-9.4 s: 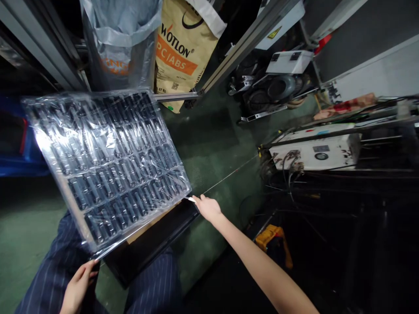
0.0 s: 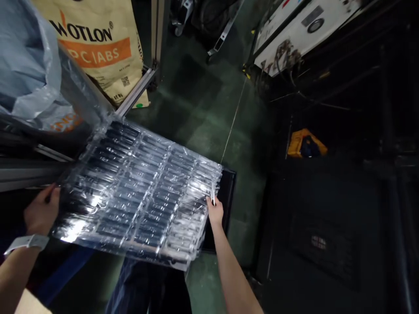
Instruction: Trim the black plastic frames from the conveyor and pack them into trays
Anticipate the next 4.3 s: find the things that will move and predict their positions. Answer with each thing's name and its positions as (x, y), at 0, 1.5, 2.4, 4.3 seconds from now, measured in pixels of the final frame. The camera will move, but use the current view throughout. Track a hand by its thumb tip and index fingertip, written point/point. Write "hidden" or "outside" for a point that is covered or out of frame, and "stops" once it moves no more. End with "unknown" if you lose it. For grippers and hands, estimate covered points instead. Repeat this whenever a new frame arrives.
white trimming knife: hidden (193, 272) outside outside
empty clear plastic tray: (141, 192) (154, 202) stops
black plastic bin: (221, 209) (198, 214) outside outside
roll of clear stretch film: hidden (192, 227) outside outside
left hand: (58, 189)/(54, 187) outside outside outside

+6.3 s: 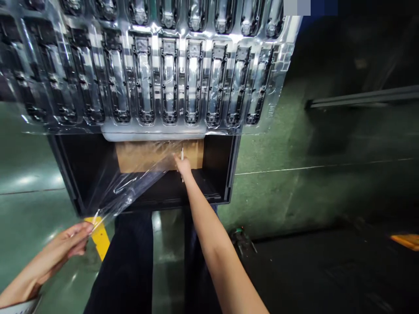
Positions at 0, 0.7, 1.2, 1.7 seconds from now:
white trimming knife: (182, 160) (165, 239) (198, 181) (223, 201)
right hand: (170, 157)/(170, 163) (158, 227)/(161, 234) (185, 183)/(189, 185) (224, 206)/(219, 190)

